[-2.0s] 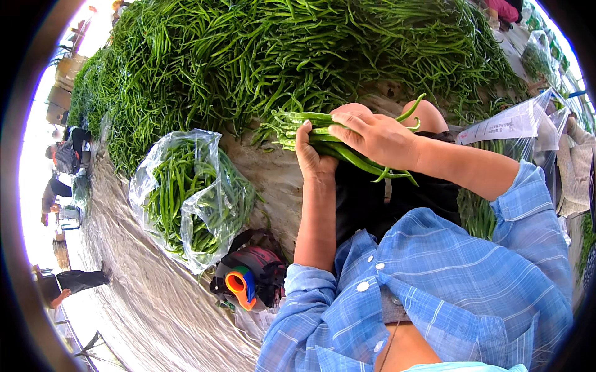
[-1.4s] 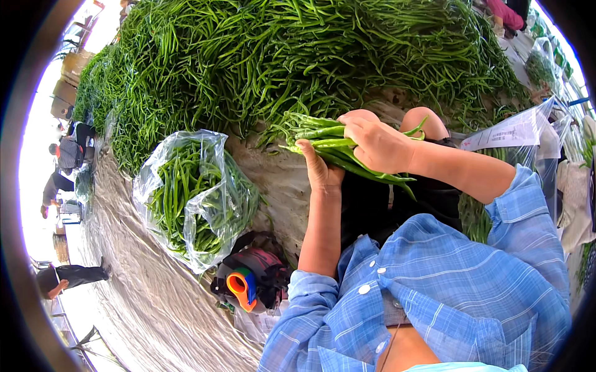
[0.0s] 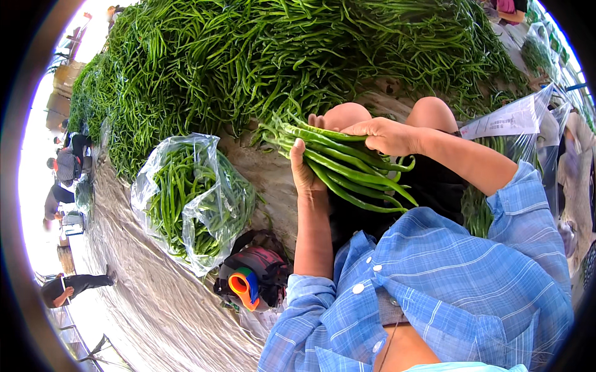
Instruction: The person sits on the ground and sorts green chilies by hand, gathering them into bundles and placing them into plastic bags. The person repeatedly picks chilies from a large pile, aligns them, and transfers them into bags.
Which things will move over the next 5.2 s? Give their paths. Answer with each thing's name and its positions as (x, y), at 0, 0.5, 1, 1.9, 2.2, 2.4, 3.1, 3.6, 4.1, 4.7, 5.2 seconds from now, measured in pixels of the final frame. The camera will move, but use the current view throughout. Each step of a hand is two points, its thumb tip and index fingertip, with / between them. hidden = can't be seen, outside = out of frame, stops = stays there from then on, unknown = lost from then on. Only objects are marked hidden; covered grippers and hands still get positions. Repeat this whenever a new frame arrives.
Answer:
bundle of green chilies: (341, 158) (317, 85) (533, 46) (585, 160) (575, 167) (570, 174) (586, 156) (543, 127) (536, 120) (533, 128) (519, 102)
left hand: (298, 138)/(310, 121) (300, 58)/(307, 42) (547, 47)/(521, 8) unknown
right hand: (369, 142)/(339, 136) (343, 119)/(333, 42) unknown

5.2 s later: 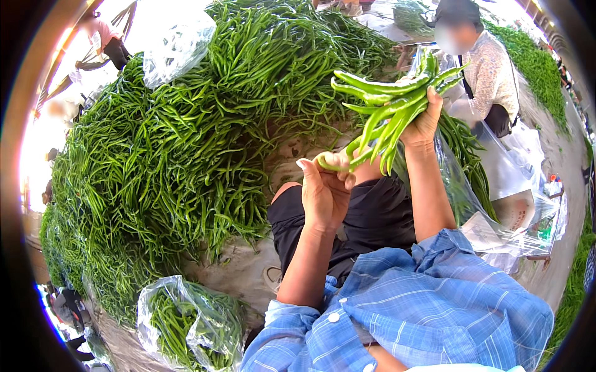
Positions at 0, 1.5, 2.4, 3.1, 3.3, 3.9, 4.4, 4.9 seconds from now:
bundle of green chilies: (396, 102) (437, 76) (513, 114) (498, 131) (487, 128) (496, 123) (541, 117) (450, 150)
long green chili: hidden hidden hidden hidden hidden hidden (458, 157) (420, 164)
left hand: (313, 154)/(331, 159) (285, 165)/(285, 159) (488, 111)/(490, 105) (480, 138)/(478, 127) (470, 127)/(471, 118) (474, 91)/(470, 90) (443, 116)/(457, 111) (414, 117)/(424, 125)
right hand: (434, 88)/(413, 78) (466, 49)/(438, 35) (526, 100)/(506, 79) (507, 124)/(489, 110) (498, 118)/(479, 107) (503, 112)/(488, 103) (540, 107)/(528, 89) (442, 158)/(441, 140)

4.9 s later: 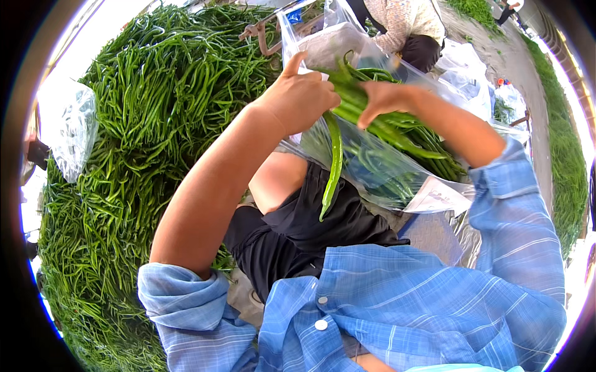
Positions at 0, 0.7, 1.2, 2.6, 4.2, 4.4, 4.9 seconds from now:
bundle of green chilies: (372, 113) (351, 139) (344, 144) (351, 146) hidden hidden hidden
long green chili: (335, 158) (257, 239) (274, 238) (285, 253) hidden hidden hidden
left hand: (307, 105)/(324, 108) (212, 227)/(216, 223) (232, 240)/(236, 236) (245, 261)/(248, 257) outside outside (181, 285)/(180, 280)
right hand: (364, 129)/(357, 104) (345, 141)/(332, 108) (340, 159)/(339, 118) (350, 157)/(351, 126) (307, 24)/outside (203, 137)/(181, 111) (191, 208)/(195, 205)

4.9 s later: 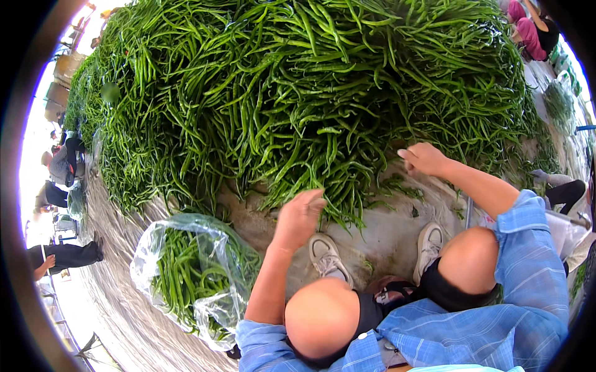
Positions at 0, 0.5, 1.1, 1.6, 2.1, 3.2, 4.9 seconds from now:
slender green chili: hidden hidden (363, 142) (334, 170) (344, 189) (339, 217) (306, 201)
curved green chili: hidden hidden hidden (386, 112) (335, 172) (342, 221) (305, 210)
left hand: (322, 203)/(322, 194) (326, 168)/(329, 161) (353, 167)/(346, 154) (287, 149)/(300, 142) (307, 151)/(325, 148) (310, 177)/(322, 180) (292, 196)/(291, 194)
right hand: (405, 160)/(407, 161) (352, 143)/(357, 137) (364, 167)/(362, 159) (380, 115)/(383, 111) (335, 174)/(336, 178) (351, 132)/(346, 120) (354, 145)/(347, 134)

